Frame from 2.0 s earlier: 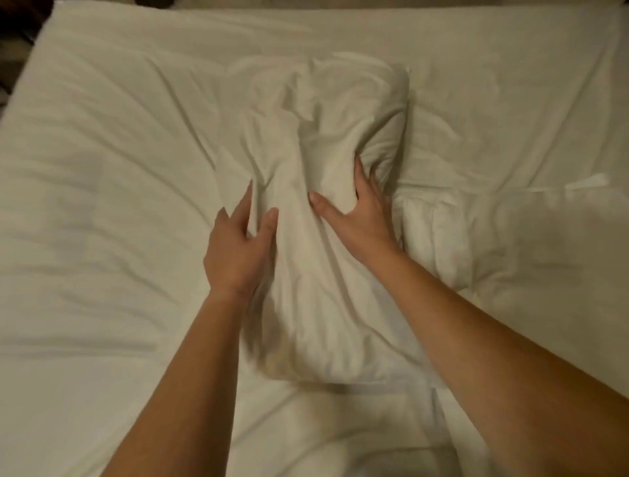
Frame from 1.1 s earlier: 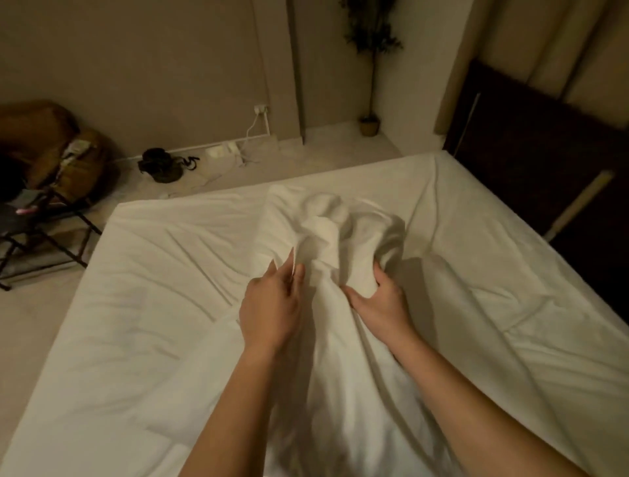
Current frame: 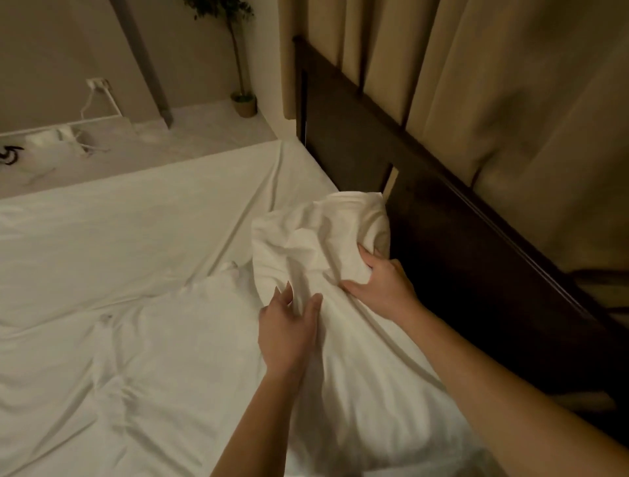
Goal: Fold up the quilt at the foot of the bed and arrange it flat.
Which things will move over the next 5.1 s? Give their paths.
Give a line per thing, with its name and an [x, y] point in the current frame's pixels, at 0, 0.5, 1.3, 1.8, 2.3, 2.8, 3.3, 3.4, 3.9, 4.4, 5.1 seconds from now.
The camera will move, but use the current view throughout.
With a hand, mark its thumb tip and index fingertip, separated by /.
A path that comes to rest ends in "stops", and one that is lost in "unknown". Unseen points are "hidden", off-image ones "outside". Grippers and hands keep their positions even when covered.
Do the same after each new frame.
white pillow: [349, 329] [359, 260] [352, 268] [340, 269] [334, 269] [375, 241] [403, 231] [403, 230] [409, 230] [407, 228] [402, 216]
folded white quilt: [182, 379] [182, 379] [182, 379] [182, 379] [206, 409] [202, 399] [191, 406] [190, 406] [279, 327] [306, 318] [299, 304]
left hand: [317, 291]/[295, 282] [346, 249]/[328, 246] [352, 283]/[328, 276] [283, 328]/[249, 318] [281, 341]/[246, 325] [298, 350]/[254, 346] [271, 364]/[248, 351] [264, 360]/[249, 349] [305, 252]/[288, 235] [383, 284]/[356, 276] [340, 223]/[314, 225]
right hand: [340, 280]/[360, 239] [357, 236]/[363, 206] [374, 253]/[379, 239] [296, 298]/[290, 295] [300, 302]/[313, 297] [352, 251]/[353, 237] [381, 250]/[369, 223] [381, 249]/[369, 223] [384, 247]/[372, 222] stops

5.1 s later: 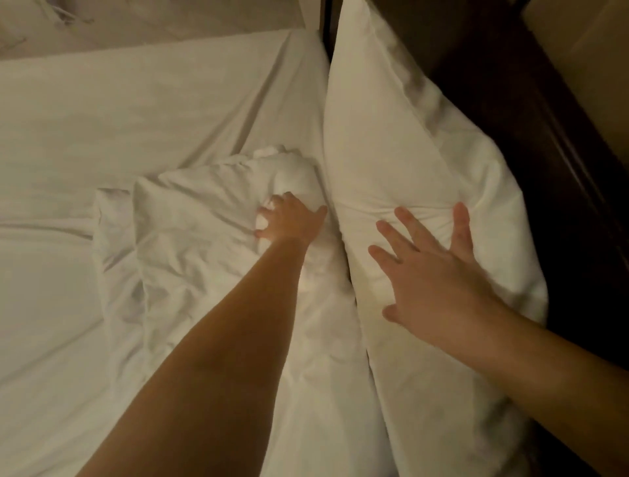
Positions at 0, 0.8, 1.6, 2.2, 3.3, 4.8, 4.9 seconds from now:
white pillow: [432, 246] [432, 237] [434, 254] [421, 287] [312, 335] [273, 348] [270, 345]
folded white quilt: [241, 315] [243, 301] [247, 321] [240, 346] [117, 372] stops
left hand: [323, 207]/[283, 200] [310, 208]/[317, 211] [339, 263]/[318, 240] [342, 342]/[329, 316] [228, 344]/[205, 311] [228, 389]/[203, 346] [213, 397]/[189, 356]
right hand: [376, 295]/[368, 232] [374, 301]/[367, 234] [374, 296]/[365, 237] [349, 298]/[338, 246] [360, 303]/[396, 269] [334, 343]/[346, 303] [365, 348]/[375, 312]

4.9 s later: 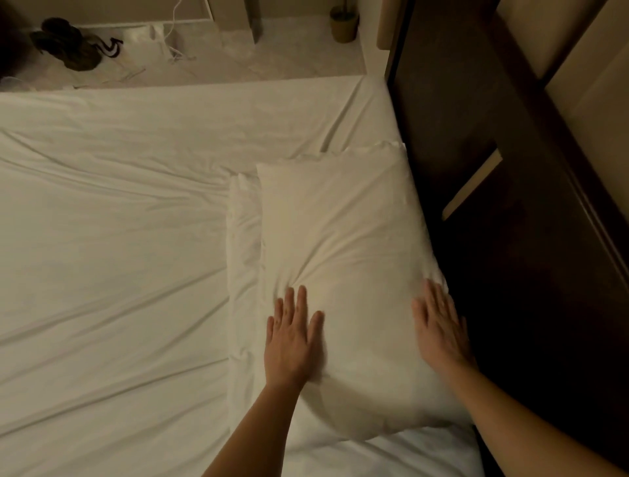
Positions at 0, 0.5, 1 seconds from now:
left hand: [317, 314]/[301, 287] [337, 271]/[324, 246] [321, 294]/[314, 280]
right hand: [421, 301]/[426, 284] [372, 261]/[380, 239] [407, 284]/[417, 269]

